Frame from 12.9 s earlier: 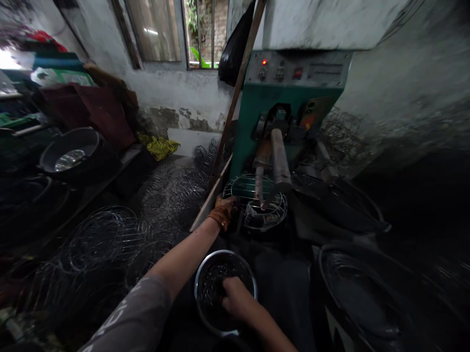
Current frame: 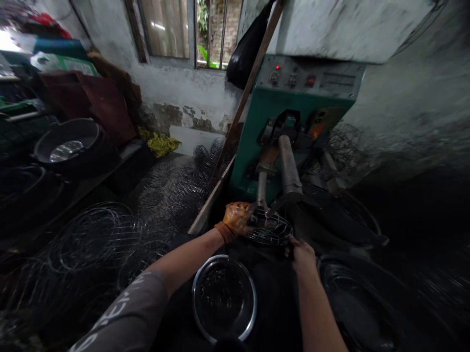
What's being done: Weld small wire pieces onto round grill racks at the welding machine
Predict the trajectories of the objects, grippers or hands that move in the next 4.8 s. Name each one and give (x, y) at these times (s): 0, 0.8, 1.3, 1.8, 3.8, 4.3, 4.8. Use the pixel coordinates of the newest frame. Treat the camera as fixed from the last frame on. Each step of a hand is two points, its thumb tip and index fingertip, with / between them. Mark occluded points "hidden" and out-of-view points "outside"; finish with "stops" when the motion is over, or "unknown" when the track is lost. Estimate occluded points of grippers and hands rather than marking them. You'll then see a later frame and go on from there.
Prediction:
left hand: (257, 230)/(256, 205) (254, 230)/(251, 206) (254, 227)/(250, 205) (241, 229)/(236, 202) (247, 230)/(249, 206) (252, 231)/(254, 206) (261, 230)/(259, 206)
right hand: (286, 232)/(291, 238) (285, 235)/(289, 242) (283, 232)/(287, 241) (276, 233)/(273, 236) (282, 227)/(281, 237) unknown

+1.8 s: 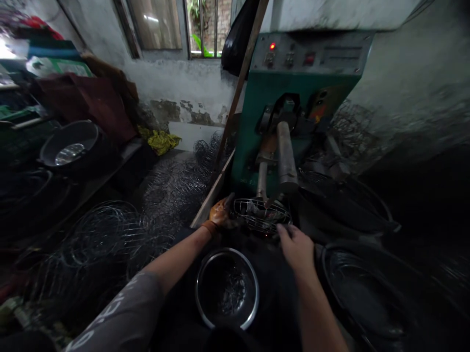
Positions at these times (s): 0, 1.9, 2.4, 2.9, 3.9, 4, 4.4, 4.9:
left hand: (241, 222)/(235, 196) (247, 222)/(248, 199) (252, 224)/(253, 199) (260, 222)/(258, 199) (240, 220)/(243, 198) (242, 220)/(243, 198) (252, 223)/(251, 198) (250, 220)/(248, 197)
right hand: (275, 225)/(273, 228) (283, 218)/(282, 229) unknown

